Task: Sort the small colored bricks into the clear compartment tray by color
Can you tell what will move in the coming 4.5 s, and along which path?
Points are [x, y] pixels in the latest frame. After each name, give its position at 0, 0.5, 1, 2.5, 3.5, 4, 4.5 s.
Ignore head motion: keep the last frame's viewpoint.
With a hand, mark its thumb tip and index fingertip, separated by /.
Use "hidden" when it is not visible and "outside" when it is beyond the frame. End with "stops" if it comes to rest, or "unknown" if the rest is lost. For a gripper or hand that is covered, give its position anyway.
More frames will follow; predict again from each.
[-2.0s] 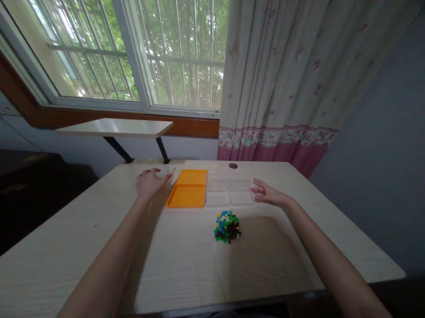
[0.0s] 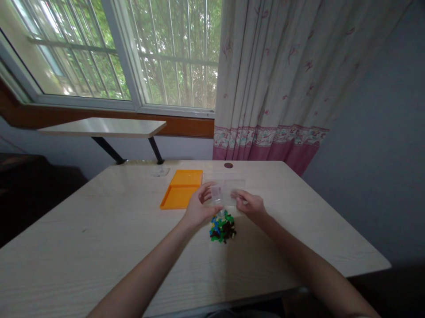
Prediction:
clear hinged plastic box: [223, 194] [229, 210] [227, 193] [256, 191] stops
small clear box with latch: [161, 171] [161, 171] [161, 171] [161, 171] [161, 171] [161, 171] [180, 180]
left hand: [224, 207]/[217, 185] [221, 215]/[225, 191] [220, 205]/[214, 187] [197, 206]/[202, 204] [196, 208]/[200, 203] [181, 184]/[181, 186] unknown

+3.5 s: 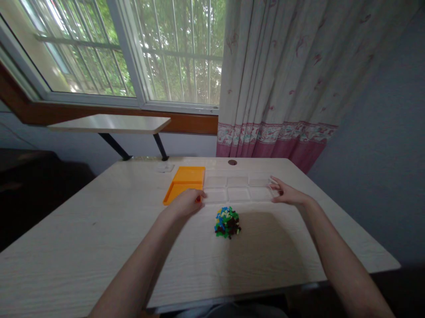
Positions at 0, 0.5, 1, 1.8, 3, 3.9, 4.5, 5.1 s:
small clear box with latch: [165, 169] [165, 169] [186, 177] [232, 195] [230, 192] [287, 181] [283, 188] [279, 187]
left hand: [201, 204]/[205, 199] [186, 180]/[186, 182] unknown
right hand: [273, 201]/[271, 176] [273, 195]/[273, 175] [274, 188]/[275, 174] [239, 204]/[234, 189] [241, 206]/[241, 180] [298, 189]/[295, 169] [290, 199]/[288, 180] [287, 198]/[287, 179]

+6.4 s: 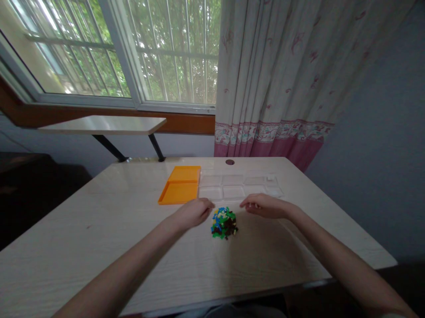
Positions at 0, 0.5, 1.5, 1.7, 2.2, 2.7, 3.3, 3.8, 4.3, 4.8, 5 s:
small white brick: hidden hidden hidden [220, 214] [224, 211] [224, 208] [224, 210] [206, 196] [208, 198] [181, 189] [183, 190]
left hand: [210, 210]/[215, 212] [213, 215]/[220, 210] [217, 219]/[220, 218] [221, 215]/[220, 215] [224, 211]/[221, 212] [224, 211]/[222, 210] [222, 213]/[224, 209] [205, 199]/[204, 196] [206, 200]/[206, 197] [181, 190]/[178, 191] [183, 190]/[179, 190]
right hand: [249, 208]/[242, 207] [234, 214]/[225, 214] [232, 214]/[227, 214] [230, 215]/[226, 213] [225, 214]/[224, 211] [227, 212]/[227, 211] [227, 213]/[225, 210] [233, 210]/[229, 209] [230, 213]/[224, 211] [225, 216]/[217, 213] [226, 215]/[219, 212]

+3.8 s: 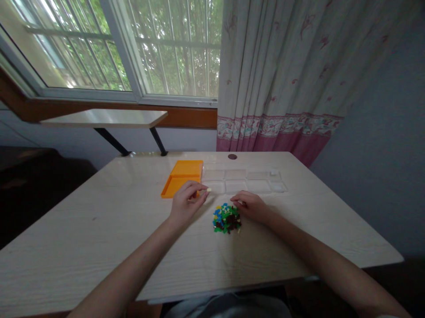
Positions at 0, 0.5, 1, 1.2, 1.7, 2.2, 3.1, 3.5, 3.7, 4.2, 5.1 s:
small white brick: [209, 190] [211, 192] [184, 182] stops
small brown brick: hidden hidden hidden hidden hidden hidden hidden hidden [224, 207] [218, 196] [212, 186]
left hand: [207, 193]/[207, 190] [208, 194]/[208, 191] [184, 184]/[180, 184] [185, 184]/[182, 184] [215, 210]/[220, 208] [216, 211]/[220, 212] [216, 212]/[222, 212] [218, 211]/[223, 210] [221, 213]/[225, 209] [216, 201]/[217, 198] [210, 190]/[211, 188]
right hand: [235, 204]/[231, 203] [233, 207]/[226, 205] [227, 210]/[220, 207] [228, 209]/[222, 206] [232, 208]/[227, 206] [231, 225]/[230, 219] [232, 215]/[229, 212] [230, 213]/[227, 212] [229, 212]/[226, 208] [230, 208]/[228, 204] [224, 218]/[218, 213]

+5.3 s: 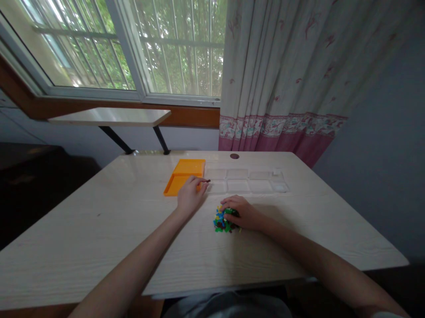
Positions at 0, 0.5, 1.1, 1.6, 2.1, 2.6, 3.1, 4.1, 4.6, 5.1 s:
small blue brick: hidden hidden [226, 205] [226, 203] [235, 194] [239, 188] [243, 185] [243, 189] stops
small green brick: hidden hidden hidden hidden hidden hidden hidden [235, 197] [239, 192] [252, 181]
left hand: [207, 183]/[207, 182] [210, 186]/[210, 186] [223, 208]/[225, 204] [223, 206]/[226, 203] [221, 209]/[227, 206] [222, 211]/[232, 212] [221, 211]/[228, 209] [219, 202]/[223, 201] [218, 207]/[221, 207] [218, 208]/[219, 210]
right hand: [225, 217]/[221, 212] [226, 216]/[223, 213] [230, 205]/[227, 203] [228, 208]/[227, 203] [237, 197]/[236, 194] [242, 191]/[241, 188] [246, 187]/[244, 184] [237, 200]/[235, 196] [241, 196]/[239, 192] [253, 184]/[251, 181]

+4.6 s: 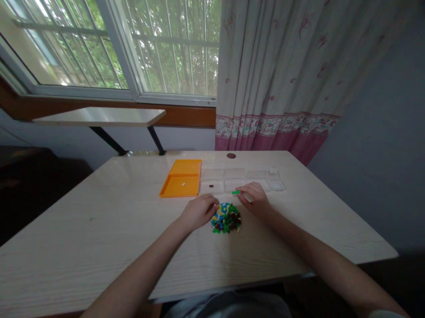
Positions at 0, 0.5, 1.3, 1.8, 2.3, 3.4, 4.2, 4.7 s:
small green brick: [236, 192] [249, 180] hidden hidden [257, 184] stops
small yellow brick: hidden hidden hidden hidden hidden [241, 195] [275, 179] [275, 181]
right hand: [239, 195]/[236, 191] [251, 183]/[249, 180] [253, 186]/[250, 184] [240, 198]/[238, 198] [234, 207]/[232, 207] [242, 197]/[241, 196] [277, 180]/[276, 182] [255, 188]/[252, 188]

